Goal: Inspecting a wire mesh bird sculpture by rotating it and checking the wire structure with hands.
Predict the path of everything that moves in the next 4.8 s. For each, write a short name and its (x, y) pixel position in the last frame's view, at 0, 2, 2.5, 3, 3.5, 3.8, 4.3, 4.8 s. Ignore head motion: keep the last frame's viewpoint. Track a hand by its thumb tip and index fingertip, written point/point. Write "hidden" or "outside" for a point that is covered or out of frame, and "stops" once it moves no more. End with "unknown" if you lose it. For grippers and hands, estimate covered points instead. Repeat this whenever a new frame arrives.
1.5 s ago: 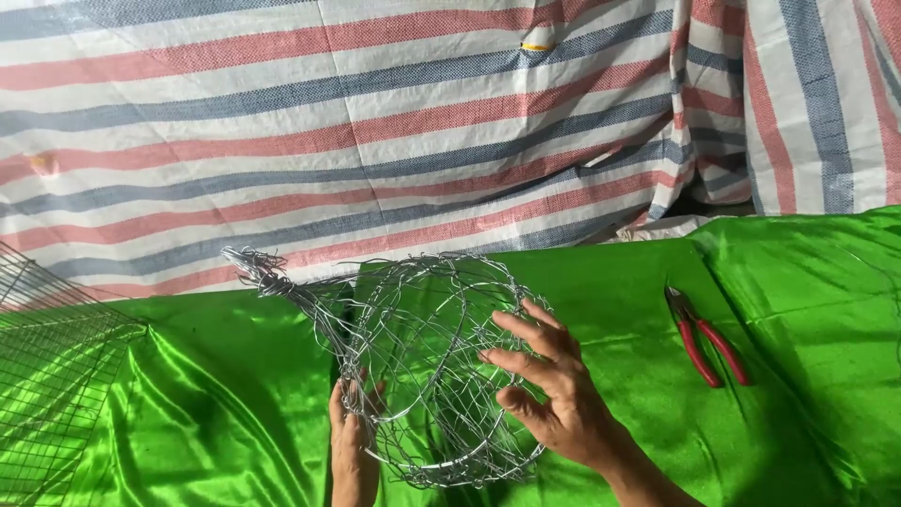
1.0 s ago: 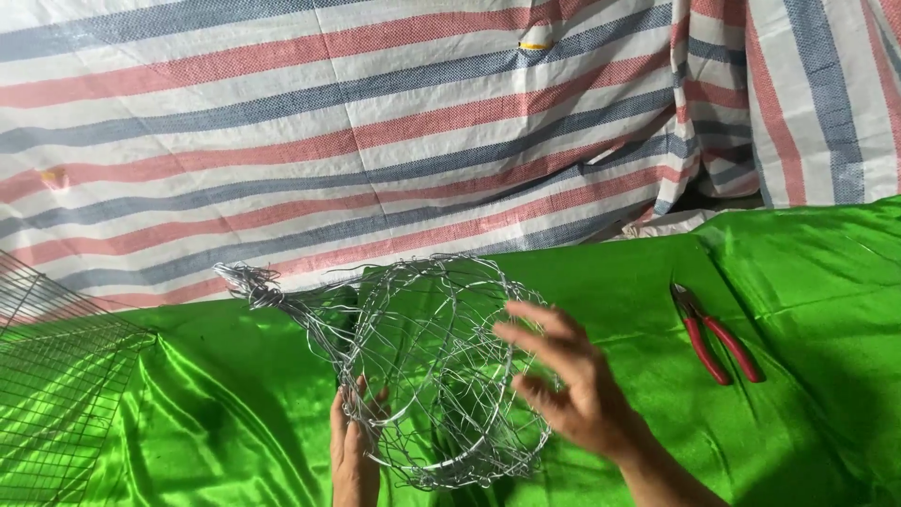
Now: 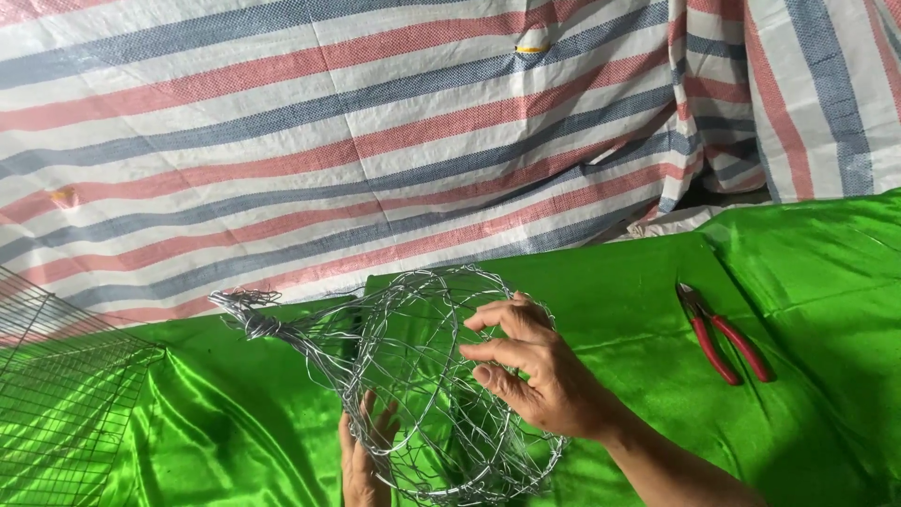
silver wire mesh bird sculpture: (436, 377) (433, 364) (405, 353) (420, 356) (427, 369) (421, 388) (436, 389) (444, 405)
left hand: (364, 432)/(358, 398) (345, 376)/(346, 353) (314, 344)/(330, 312) (330, 323)/(358, 295) (300, 378)/(293, 351) (402, 470)/(329, 424) (432, 479)/(354, 441) (448, 490)/(374, 449)
right hand: (475, 375)/(465, 358) (541, 366)/(537, 292) (500, 445)/(508, 372) (503, 426)/(514, 371) (511, 422)/(517, 378) (508, 440)/(515, 395) (527, 456)/(531, 414) (557, 459)/(556, 437)

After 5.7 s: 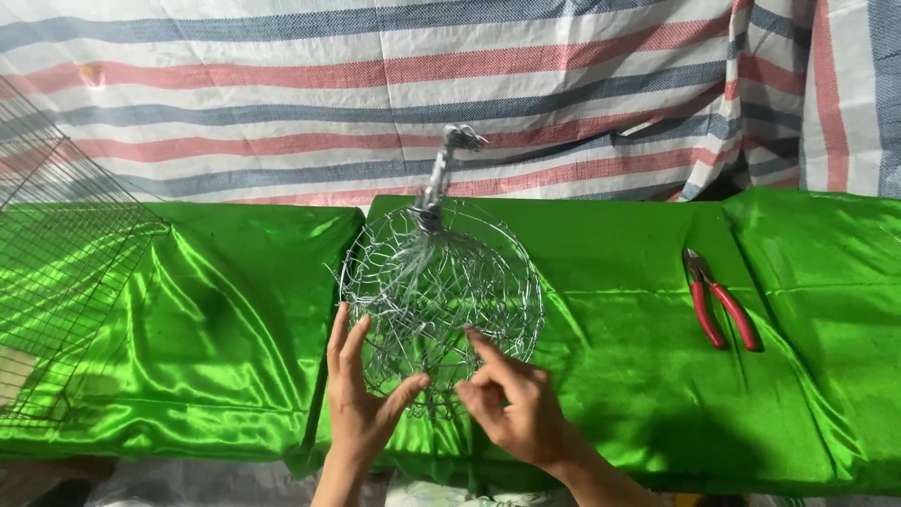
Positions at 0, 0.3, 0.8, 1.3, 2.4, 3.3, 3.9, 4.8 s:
silver wire mesh bird sculpture: (439, 293) (444, 293) (447, 292) (449, 284) (453, 285) (451, 287) (444, 287) (470, 311)
left hand: (426, 377)/(364, 319) (434, 378)/(372, 320) (448, 373)/(383, 322) (444, 365)/(376, 316) (435, 356)/(389, 313) (408, 348)/(381, 309) (406, 377)/(353, 330) (354, 354)/(349, 304)
right hand: (461, 388)/(471, 336) (496, 368)/(503, 349) (492, 356)/(513, 325) (501, 319)/(528, 298) (510, 330)/(527, 303) (521, 330)/(525, 303) (553, 283)/(545, 264) (530, 393)/(583, 312)

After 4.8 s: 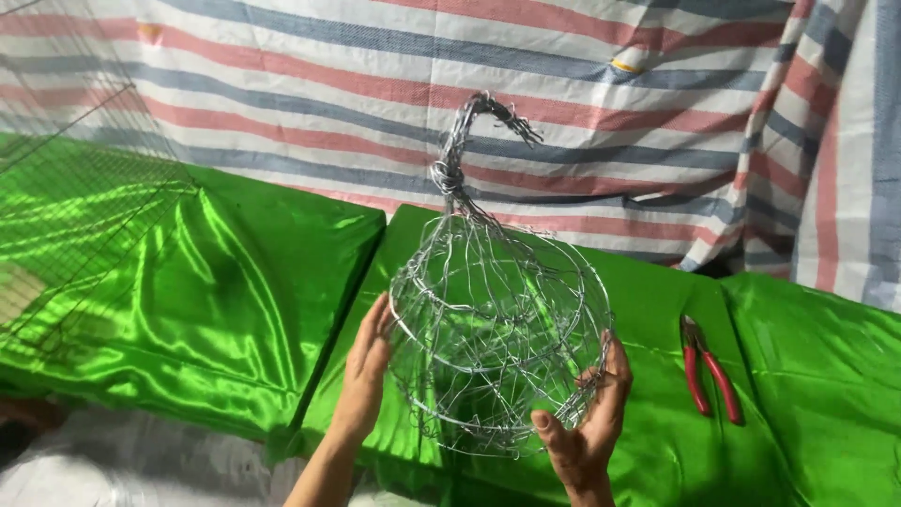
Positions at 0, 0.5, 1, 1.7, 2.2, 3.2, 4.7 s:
left hand: (380, 341)/(375, 295) (452, 346)/(394, 279) (444, 338)/(402, 277) (465, 346)/(413, 283) (458, 346)/(412, 283) (481, 358)/(416, 278) (468, 385)/(411, 321)
right hand: (541, 412)/(601, 346) (525, 415)/(585, 351) (523, 414)/(579, 357) (528, 414)/(572, 372) (529, 413)/(568, 371) (526, 419)/(566, 384) (524, 426)/(552, 405)

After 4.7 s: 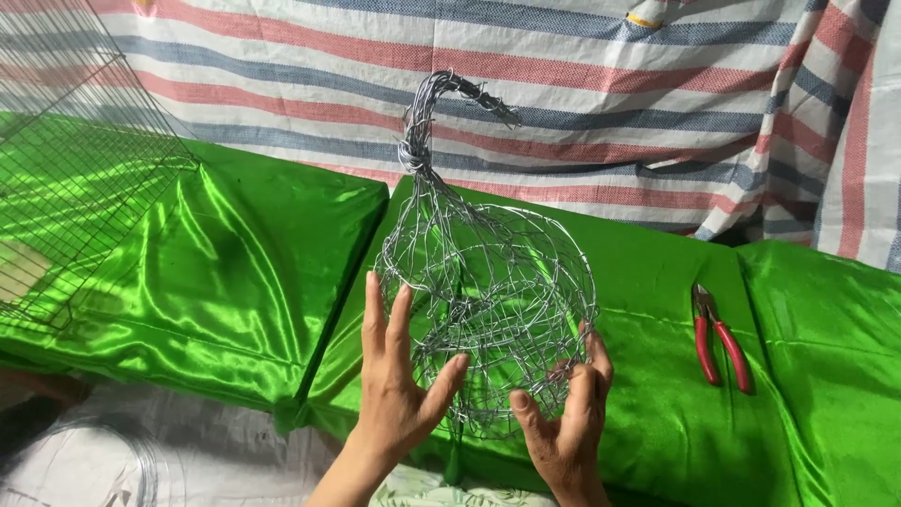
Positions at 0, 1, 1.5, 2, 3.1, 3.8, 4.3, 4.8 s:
silver wire mesh bird sculpture: (484, 303) (481, 261) (456, 255) (458, 256) (456, 259) (456, 262) (456, 265) (452, 275)
left hand: (463, 355)/(402, 290) (423, 347)/(365, 253) (424, 308)/(369, 245) (426, 314)/(371, 252) (443, 312)/(380, 251) (435, 307)/(393, 247) (430, 365)/(366, 304) (361, 315)/(359, 277)
right hand: (521, 395)/(551, 374) (480, 396)/(517, 363) (509, 358)/(514, 341) (499, 284)/(504, 267) (471, 278)/(481, 253) (495, 284)/(501, 263) (563, 257)/(556, 242) (537, 358)/(544, 315)

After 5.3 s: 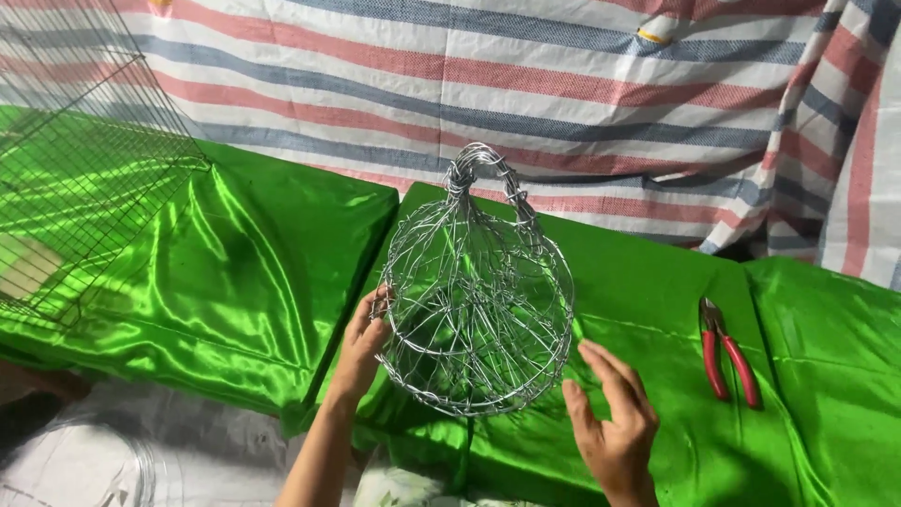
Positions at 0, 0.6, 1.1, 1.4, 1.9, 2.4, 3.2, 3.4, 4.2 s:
left hand: (380, 322)/(390, 290) (377, 325)/(387, 288) (377, 325)/(388, 288) (374, 327)/(385, 293) (369, 383)/(359, 337) (358, 307)/(382, 281) (363, 304)/(390, 284) stops
right hand: (564, 384)/(581, 351) (497, 341)/(497, 316) (498, 344)/(505, 312) (541, 311)/(545, 282) (554, 302)/(549, 271) (544, 362)/(552, 327) (497, 327)/(506, 304) (499, 333)/(508, 306) (556, 370)/(584, 319)

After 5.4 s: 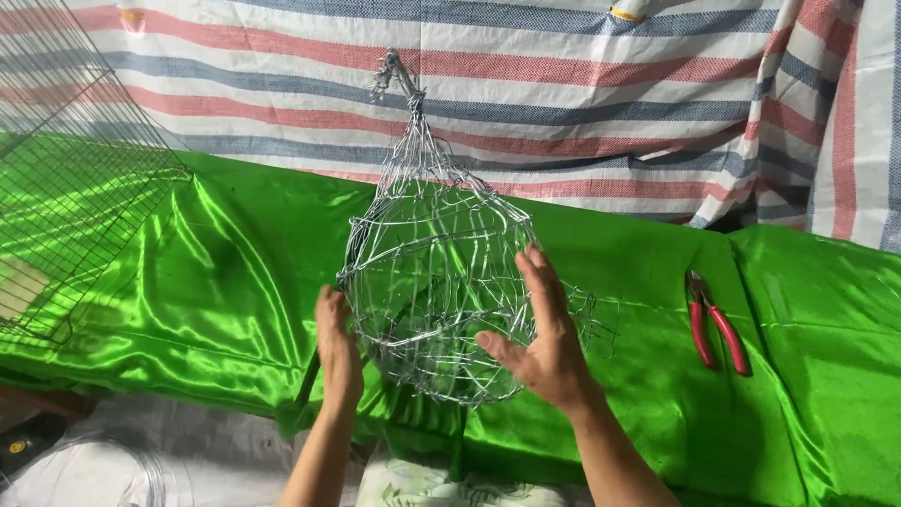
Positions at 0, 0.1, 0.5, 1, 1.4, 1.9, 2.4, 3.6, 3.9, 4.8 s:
silver wire mesh bird sculpture: (441, 275) (439, 274) (422, 272) (428, 276) (430, 278) (417, 281) (411, 278) (415, 277) (413, 276) (451, 270)
left hand: (329, 303)/(326, 289) (344, 331)/(310, 293) (406, 350)/(387, 318) (388, 343)/(379, 324) (391, 348)/(382, 331) (369, 345)/(362, 320) (369, 345)/(357, 321) (377, 350)/(367, 332) (364, 350)/(359, 331) (378, 335)/(371, 282)
right hand: (481, 339)/(521, 255) (469, 338)/(509, 260) (479, 357)/(503, 291) (574, 365)/(563, 327) (492, 377)/(504, 331) (580, 345)/(566, 331) (564, 335)/(556, 320) (573, 343)/(557, 331) (596, 392)/(575, 414) (566, 296)/(556, 292)

